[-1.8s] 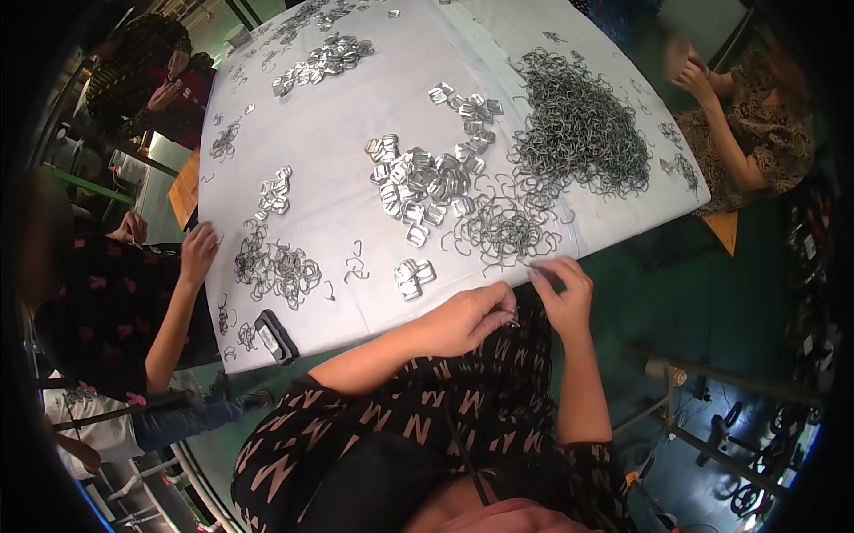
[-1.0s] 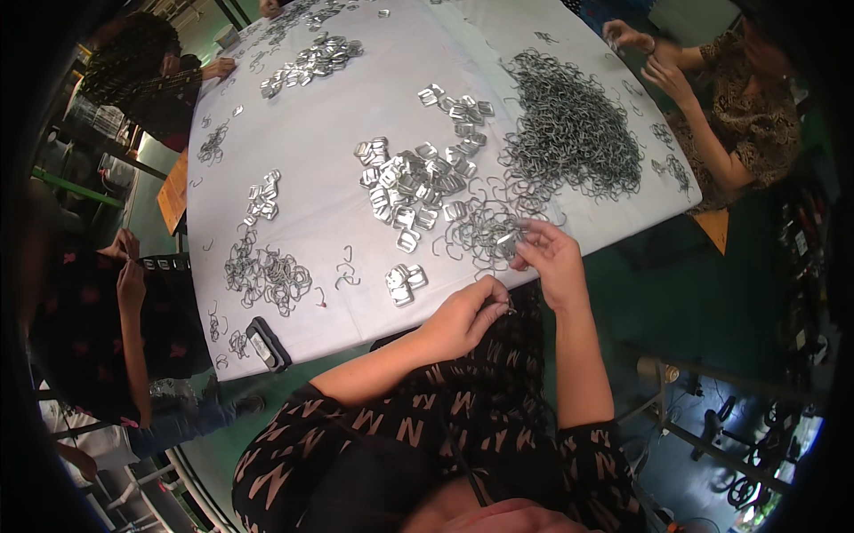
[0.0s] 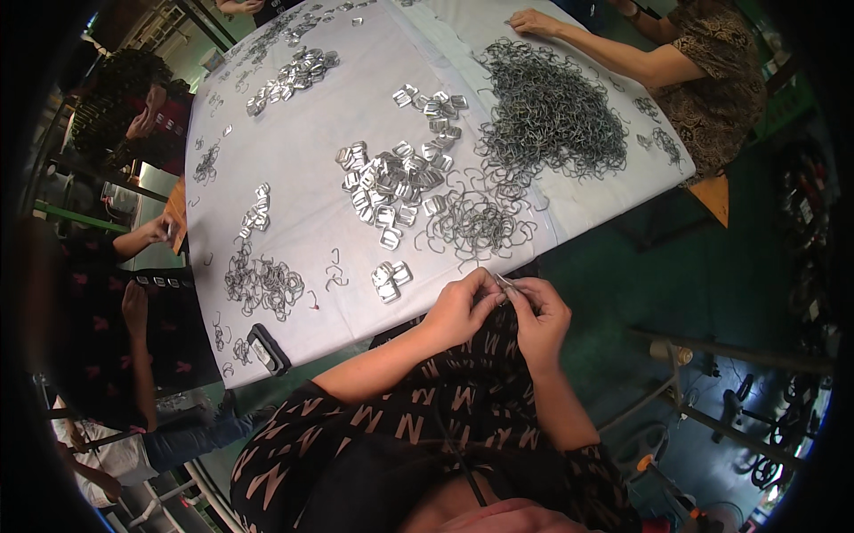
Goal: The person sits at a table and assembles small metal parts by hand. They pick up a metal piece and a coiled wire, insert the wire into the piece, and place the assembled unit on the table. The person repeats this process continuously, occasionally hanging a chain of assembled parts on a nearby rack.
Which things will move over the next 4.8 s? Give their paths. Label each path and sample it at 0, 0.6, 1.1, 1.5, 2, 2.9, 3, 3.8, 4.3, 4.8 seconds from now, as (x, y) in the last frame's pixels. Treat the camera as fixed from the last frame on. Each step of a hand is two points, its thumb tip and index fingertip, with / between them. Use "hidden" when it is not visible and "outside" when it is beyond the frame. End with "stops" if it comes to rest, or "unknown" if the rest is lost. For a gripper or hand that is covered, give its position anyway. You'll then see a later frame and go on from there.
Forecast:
chain of metal buckles and hooks: (502, 293) (502, 297) (499, 296) (495, 302) (484, 316) (482, 294) (482, 294) (495, 289) (492, 292) (486, 296)
silver metal buckle: (434, 205) (434, 205) (434, 205) (434, 205) (434, 205) (482, 271) (480, 274) (503, 280) (495, 283) hidden
curved wire hook: hidden hidden (479, 239) (492, 288) hidden hidden hidden hidden hidden hidden
left hand: (498, 298)/(492, 295) (470, 177)/(469, 175) (477, 244)/(473, 240) (488, 301)/(484, 294) (478, 323)/(476, 315) (480, 301)/(474, 292) (479, 301)/(475, 291) (468, 194)/(465, 191) (481, 299)/(474, 291) (480, 303)/(472, 298)
right hand: (513, 289)/(515, 282) (520, 297)/(523, 292) (516, 297)/(523, 283) (502, 299)/(509, 285) (451, 215)/(451, 195) (494, 276)/(497, 265) (492, 279)/(495, 270) (515, 286)/(519, 279) (506, 288)/(508, 279) (512, 258)/(515, 252)

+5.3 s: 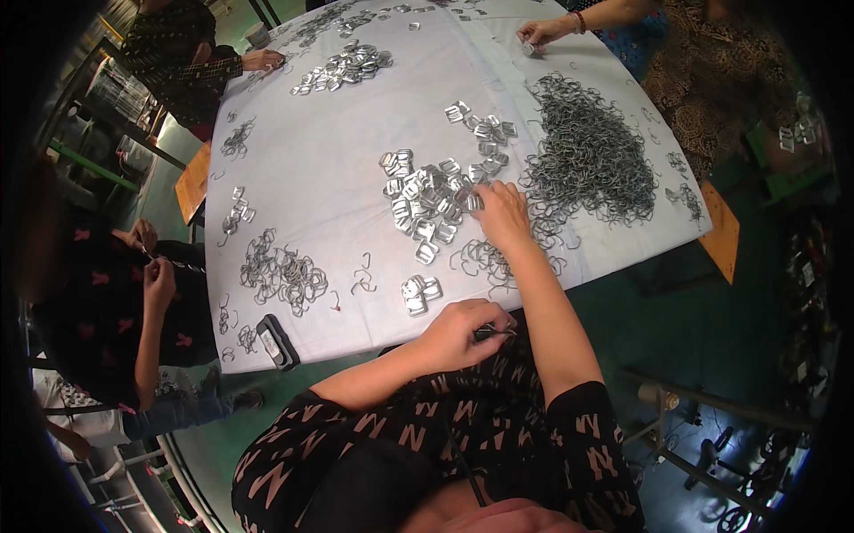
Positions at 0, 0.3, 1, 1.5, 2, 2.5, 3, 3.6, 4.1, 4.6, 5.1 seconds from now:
chain of metal buckles and hooks: (502, 332) (508, 321) (520, 314) (532, 312) (533, 314) (528, 315) (497, 323) (525, 301) (538, 304) stops
silver metal buckle: (474, 203) (523, 226) (526, 304) (541, 306) (539, 305) hidden hidden hidden hidden hidden hidden
silver metal buckle: hidden hidden hidden hidden hidden hidden (481, 196) (523, 285) (545, 295) stops
left hand: (498, 338)/(495, 329) (505, 327)/(502, 321) (514, 322)/(516, 313) (508, 224)/(507, 221) (527, 307)/(529, 301) (515, 317)/(517, 314) (501, 334)/(502, 326) (519, 309)/(516, 303) (510, 242)/(506, 241) (524, 207)/(522, 207) (524, 208)/(523, 206)
right hand: (475, 210)/(478, 191) (522, 234)/(523, 235) (536, 310)/(540, 305) (548, 315)/(553, 310) (546, 313)/(551, 310) (540, 306)/(545, 303) (478, 207)/(481, 197) (537, 295)/(539, 288) (560, 301)/(560, 297) unknown

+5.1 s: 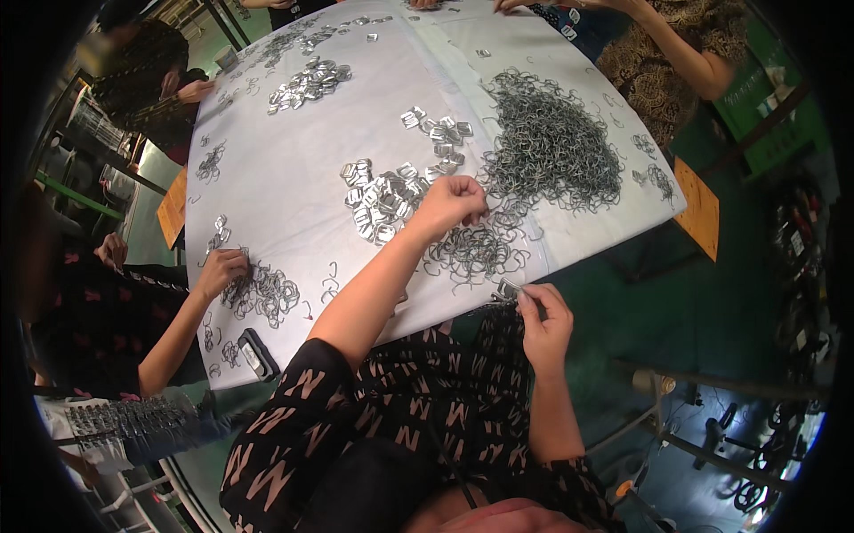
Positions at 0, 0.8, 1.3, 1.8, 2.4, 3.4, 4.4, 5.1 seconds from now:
chain of metal buckles and hooks: (502, 297) (496, 304) (486, 308) (489, 304) (492, 299) (502, 311) (486, 310) (458, 324)
silver metal buckle: hidden hidden hidden (449, 188) (496, 286) (518, 302) hidden hidden
curved wire hook: (483, 213) (498, 295) (495, 306) hidden hidden hidden hidden hidden
left hand: (483, 205)/(482, 203) (497, 302)/(492, 296) (486, 315)/(484, 309) (481, 332)/(479, 329) (479, 306)/(479, 301) (487, 212)/(485, 211) (485, 318)/(482, 311) (468, 330)/(465, 324)
right hand: (521, 294)/(524, 290) (503, 304)/(509, 299) (502, 312)/(504, 305) (449, 199)/(452, 180) (503, 289)/(502, 280) (524, 311)/(527, 309) (518, 283)/(513, 282) (422, 216)/(419, 204)

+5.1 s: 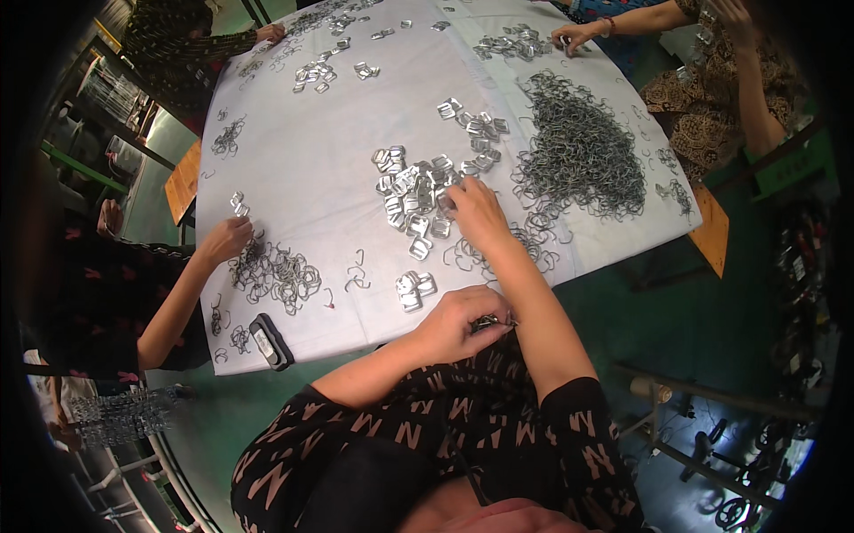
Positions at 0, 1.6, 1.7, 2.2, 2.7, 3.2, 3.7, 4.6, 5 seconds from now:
chain of metal buckles and hooks: (491, 321) (545, 298) (547, 297) (546, 300) (535, 303) (525, 310) (486, 319) (525, 298) (543, 296)
silver metal buckle: (447, 201) (558, 288) (557, 289) (557, 291) (539, 291) hidden hidden hidden hidden
silver metal buckle: hidden hidden hidden hidden hidden hidden (445, 196) (530, 286) (550, 288)
curved wire hook: hidden hidden hidden (515, 220) (536, 291) (537, 312) hidden hidden hidden
left hand: (500, 327)/(498, 321) (521, 225)/(520, 221) (524, 221)/(523, 218) (512, 214)/(510, 211) (529, 301)/(530, 291) (523, 315)/(523, 310) (497, 324)/(495, 320) (518, 309)/(516, 300) (506, 216)/(506, 213)
right hand: (451, 209)/(450, 196) (565, 294)/(567, 291) (566, 295)/(569, 292) (565, 297)/(567, 294) (545, 298)/(549, 295) (541, 273)/(539, 271) (455, 203)/(448, 190) (541, 295)/(546, 290) (559, 296)/(565, 292)

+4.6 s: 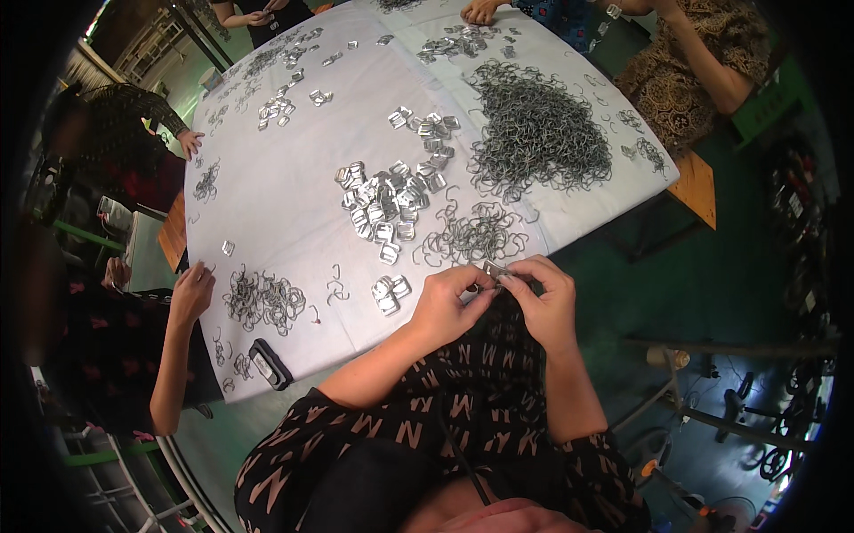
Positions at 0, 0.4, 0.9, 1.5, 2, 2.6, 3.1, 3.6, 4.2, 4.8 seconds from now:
chain of metal buckles and hooks: (492, 282) (510, 277) (504, 286) (509, 281) (516, 287) (542, 305) (628, 335) (732, 469) hidden hidden
silver metal buckle: (494, 269) (515, 268) (510, 277) (513, 272) (520, 279) (571, 272) (707, 305) hidden hidden hidden
curved wire hook: hidden hidden hidden (496, 255) (515, 275) (566, 270) hidden hidden hidden hidden
left hand: (489, 295)/(486, 286) (469, 208)/(470, 205) (468, 199)/(467, 197) (490, 248)/(486, 244) (509, 276)/(502, 269) (558, 290)/(559, 266) (531, 265)/(533, 247) (494, 249)/(497, 237) (494, 246)/(495, 237) (487, 242)/(488, 234)
right hand: (506, 276)/(511, 270) (526, 274)/(532, 270) (522, 284)/(528, 278) (525, 281)/(531, 275) (523, 284)/(530, 278) (576, 278)/(584, 274) (709, 318)/(711, 318) unknown

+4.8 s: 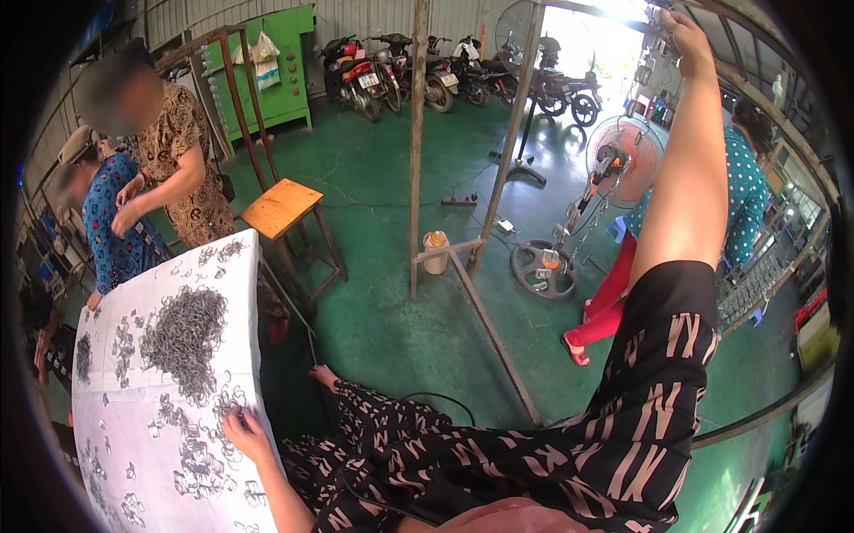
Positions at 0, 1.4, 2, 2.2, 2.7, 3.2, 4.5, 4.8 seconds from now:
left hand: (243, 414)/(238, 411) (191, 453)/(194, 448) (210, 418)/(208, 416) (216, 409)/(215, 408) (215, 436)/(214, 436) (217, 447)/(218, 448) (188, 450)/(189, 451) (193, 433)/(192, 434)
right hand: (662, 12)/(660, 13) (341, 155)/(342, 138) (251, 447)/(221, 391) (242, 438)/(224, 393) (238, 430)/(221, 395) (197, 416)/(189, 414) (195, 408)/(189, 400) (190, 418)/(189, 413)

